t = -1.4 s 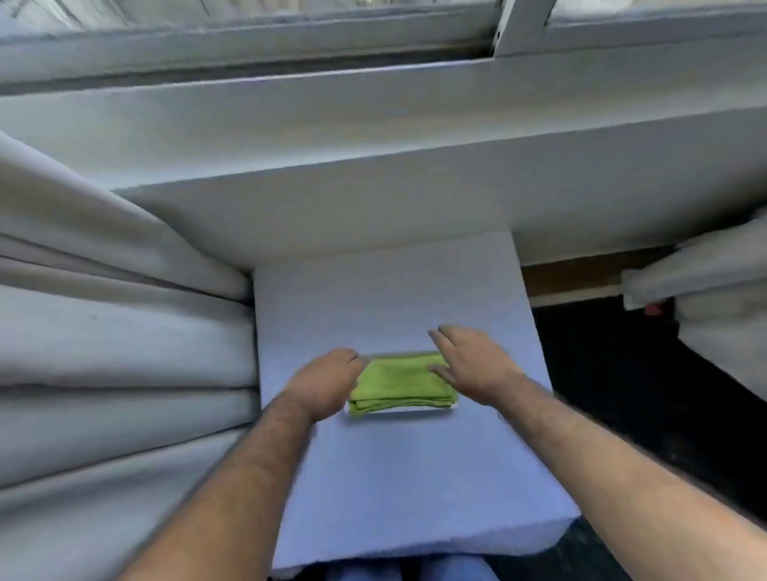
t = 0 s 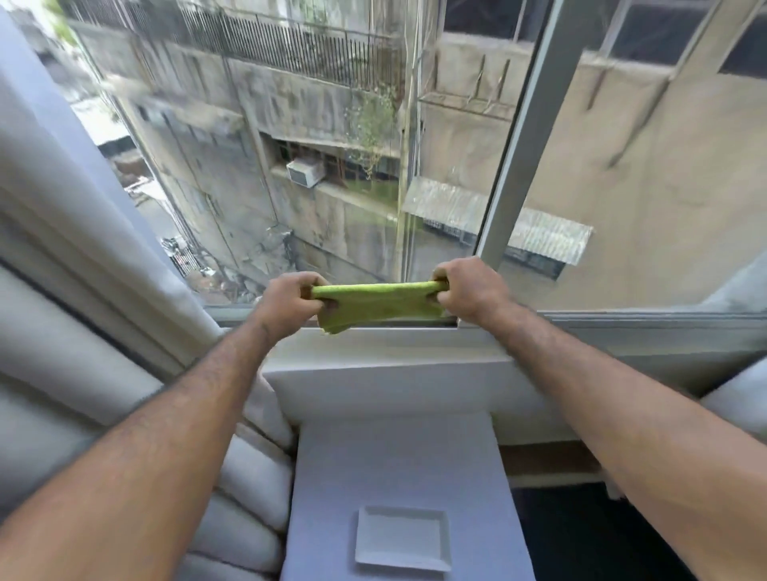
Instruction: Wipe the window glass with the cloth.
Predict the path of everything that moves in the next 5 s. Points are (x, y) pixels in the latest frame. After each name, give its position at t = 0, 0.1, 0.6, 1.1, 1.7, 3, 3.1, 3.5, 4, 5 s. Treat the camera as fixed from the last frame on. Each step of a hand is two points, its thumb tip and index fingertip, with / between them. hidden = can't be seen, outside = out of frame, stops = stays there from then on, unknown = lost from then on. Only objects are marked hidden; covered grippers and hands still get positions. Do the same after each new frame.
folded lime green cloth: (380, 303) (373, 238) outside outside outside outside outside outside outside outside
left hand: (326, 313)/(331, 302) (310, 249)/(314, 234) outside outside outside outside outside outside outside unknown
right hand: (437, 292)/(433, 290) (444, 230)/(436, 229) outside outside outside outside outside outside outside outside

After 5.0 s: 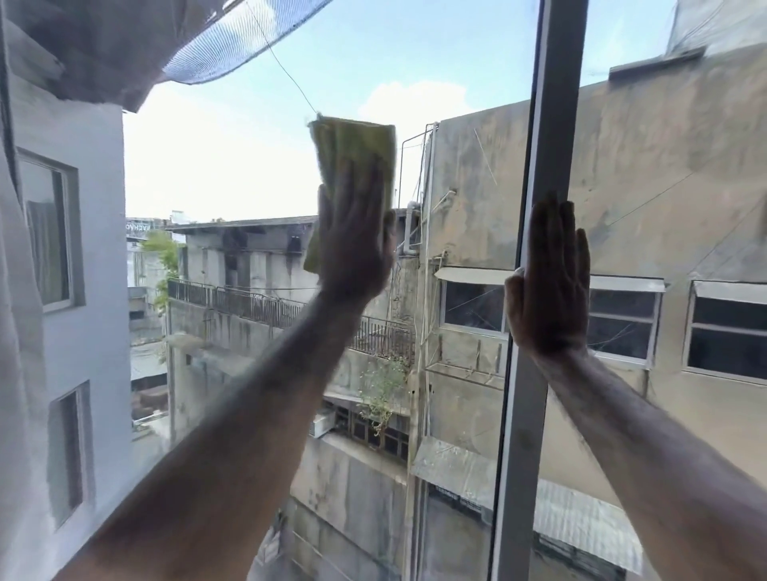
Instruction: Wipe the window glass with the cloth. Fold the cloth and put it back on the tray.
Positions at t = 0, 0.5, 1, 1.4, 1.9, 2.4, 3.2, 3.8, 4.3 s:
folded lime green cloth: (352, 192) (235, 225) (393, 265) (401, 290) (414, 299) (387, 552) outside outside outside
left hand: (383, 206)/(373, 158) (271, 226)/(237, 191) (426, 298)/(417, 256) (382, 244)/(406, 201) (399, 265)/(389, 243) (327, 536)/(319, 529) outside outside outside
right hand: (530, 274)/(554, 205) (535, 275)/(556, 206) (530, 270)/(553, 206) (525, 278)/(554, 204) (446, 318)/(472, 259) (442, 542)/(437, 532) outside outside outside

